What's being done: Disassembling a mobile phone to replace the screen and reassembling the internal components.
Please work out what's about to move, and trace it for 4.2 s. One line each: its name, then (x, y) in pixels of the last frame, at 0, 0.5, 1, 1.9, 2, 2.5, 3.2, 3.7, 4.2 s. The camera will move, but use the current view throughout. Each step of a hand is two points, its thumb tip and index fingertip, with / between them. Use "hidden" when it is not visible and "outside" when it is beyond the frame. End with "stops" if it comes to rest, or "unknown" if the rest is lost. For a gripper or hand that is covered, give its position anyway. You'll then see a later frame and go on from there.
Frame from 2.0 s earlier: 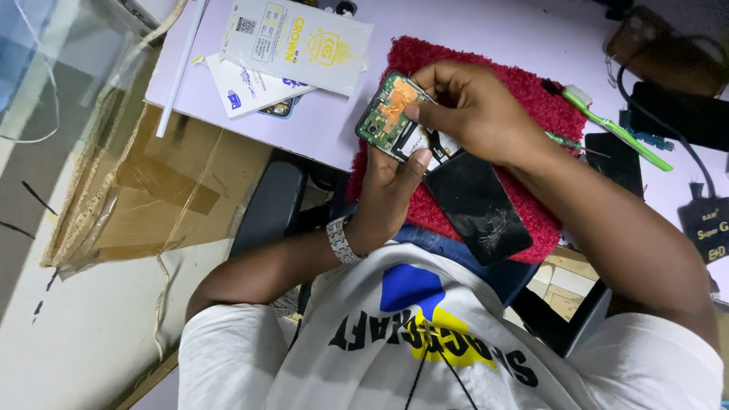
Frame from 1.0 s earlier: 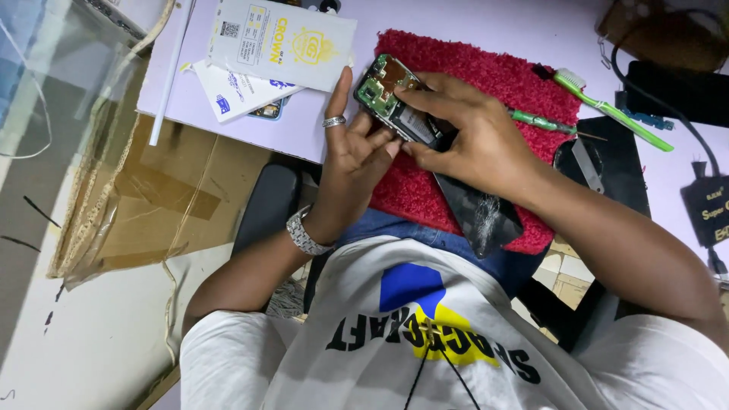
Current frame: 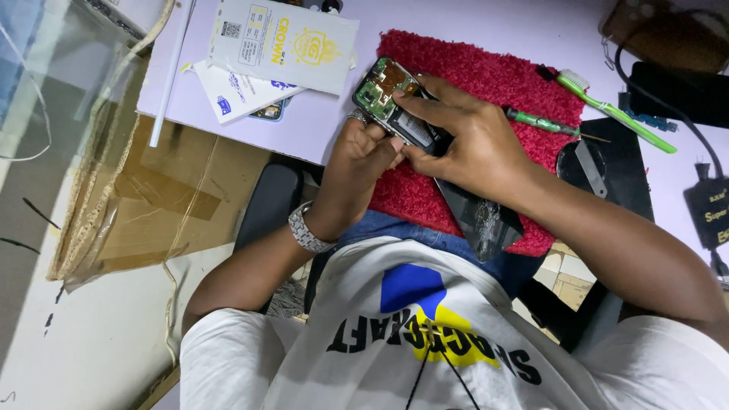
cracked black phone screen: (476, 212) (477, 212) (476, 206) (479, 206) (479, 206) (479, 207) (480, 209) (477, 202) (474, 190)
left hand: (396, 140)/(368, 143) (397, 140)/(379, 137) (399, 141)/(381, 135) (400, 142)/(371, 146) (399, 142)/(374, 143) (399, 141)/(371, 147) (399, 138)/(386, 133) (398, 137)/(389, 119) (396, 135)/(369, 131)
right hand: (408, 152)/(401, 95) (409, 152)/(400, 95) (410, 144)/(400, 94) (423, 122)/(402, 93) (423, 121)/(403, 92) (423, 122)/(403, 93) (427, 121)/(402, 93) (424, 119)/(403, 93) (446, 87)/(431, 54)

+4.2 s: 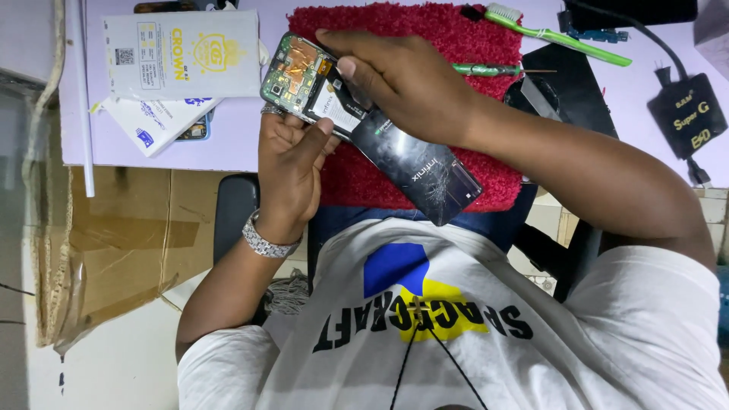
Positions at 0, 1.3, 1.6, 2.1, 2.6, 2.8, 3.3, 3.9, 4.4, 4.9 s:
left hand: (326, 125)/(296, 128) (329, 123)/(305, 114) (327, 123)/(300, 125) (328, 123)/(302, 118) (326, 122)/(299, 119) (328, 121)/(303, 116) (327, 122)/(299, 124) stops
right hand: (345, 67)/(324, 33) (319, 68)/(318, 67) (316, 77)/(310, 72) (318, 76)/(314, 74) (317, 75)/(311, 72) (315, 74)/(310, 74) (317, 76)/(314, 75) (312, 59)/(313, 61) (313, 68)/(322, 67) (314, 67)/(311, 52)

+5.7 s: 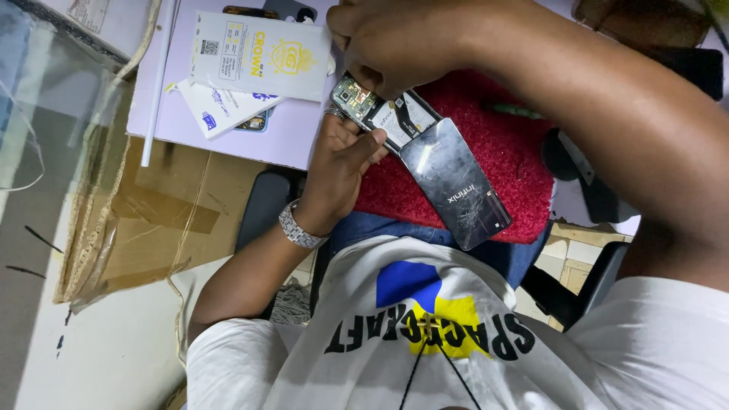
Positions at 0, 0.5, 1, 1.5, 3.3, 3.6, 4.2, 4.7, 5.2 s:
opened phone body with battery: (390, 115) (389, 116) (391, 112) (392, 111) (411, 131) (412, 131) (402, 145) (410, 143) (409, 154)
cracked black phone screen: (454, 183) (455, 184) (455, 184) (455, 183) (498, 26) stops
left hand: (380, 132)/(351, 133) (380, 130)/(349, 135) (379, 132)/(350, 132) (380, 131)/(351, 133) (390, 143)/(369, 116) (393, 150)/(371, 112) (413, 152)/(398, 115) (419, 158)/(405, 124) (425, 169)/(424, 134)
right hand: (385, 85)/(383, 86) (387, 88)/(383, 85) (392, 72)/(402, 74) (392, 78)/(397, 76) outside (449, 104)/(437, 84) (437, 151)/(434, 157) (430, 137)/(434, 114) (429, 142)/(443, 132)

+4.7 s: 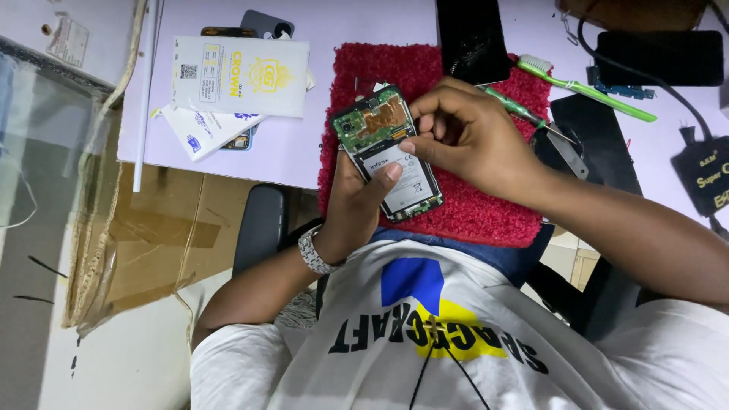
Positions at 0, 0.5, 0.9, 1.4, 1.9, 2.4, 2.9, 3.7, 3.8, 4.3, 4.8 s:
opened phone body with battery: (387, 154) (385, 165) (390, 175) (394, 178) (397, 174) (396, 164) (392, 169) (394, 173) (394, 173) (400, 173) (403, 169)
left hand: (396, 169)/(383, 133) (401, 180)/(401, 143) (405, 194)/(410, 160) (409, 197)/(414, 165) (411, 197)/(407, 160) (404, 177)/(393, 147) (401, 187)/(384, 151) (401, 192)/(387, 153) (402, 192)/(387, 152) (410, 192)/(389, 154) (417, 183)/(395, 151)
right hand: (406, 147)/(407, 123) (404, 152)/(417, 142) (413, 166)/(422, 155) (417, 167)/(419, 154) (418, 159)/(422, 153) (415, 148)/(420, 144) (417, 152)/(411, 139) (408, 165)/(409, 145) (410, 163)/(411, 144) (413, 160)/(415, 149) (409, 154)/(408, 143)

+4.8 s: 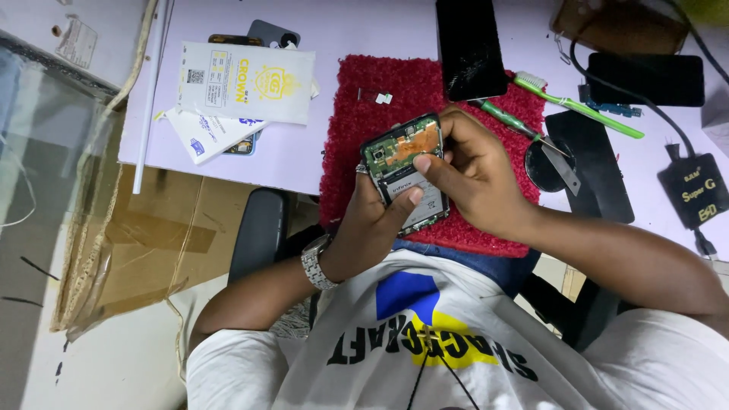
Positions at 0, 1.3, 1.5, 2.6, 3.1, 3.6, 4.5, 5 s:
opened phone body with battery: (407, 175) (382, 214) (371, 198) (395, 198) (407, 199) (409, 202) (416, 203) (415, 209)
Crown packet and white box bundle: (239, 91) (239, 91) (239, 91) (239, 91) (239, 91) (239, 91) (245, 66) (398, 16)
left hand: (420, 189)/(398, 158) (355, 242)/(434, 198) (346, 209)/(411, 181) (360, 200)/(424, 172) (361, 203)/(438, 185) (362, 209)/(441, 188) (361, 215)/(437, 196) (359, 232)/(434, 204)
right hand: (414, 161)/(413, 150) (416, 335)/(417, 266) (456, 346)/(468, 282) (488, 45)/(501, 49) unknown

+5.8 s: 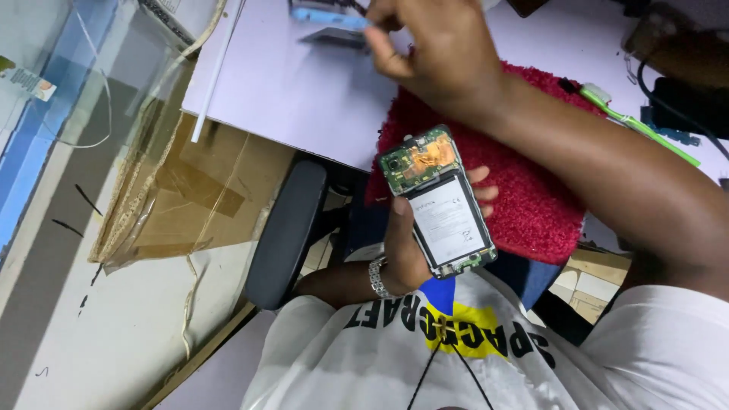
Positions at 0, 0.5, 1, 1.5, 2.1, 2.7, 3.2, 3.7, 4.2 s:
opened phone body with battery: (437, 203) (425, 182) (445, 165) stops
blue phone mid-frame: (333, 16) (488, 8) (591, 61) (589, 91) (539, 151) (446, 241) (425, 268) (432, 240) (435, 231)
grey phone back cover: (338, 38) (355, 78) stops
left hand: (397, 205)/(469, 168) (406, 177)/(414, 145) (453, 186)/(434, 153) (471, 229)/(429, 168) (458, 177)/(425, 114) (396, 223)/(399, 216) (381, 234)/(380, 239) (389, 221)/(387, 224) (394, 218)/(391, 214)
right hand: (359, 38)/(364, 34) (571, 1)/(575, 27) (697, 100)/(684, 98) (685, 137)/(668, 136) (605, 210)/(605, 203) (479, 236)/(494, 224) (442, 202)/(439, 172) (425, 235)/(434, 201) (430, 194)/(420, 190)

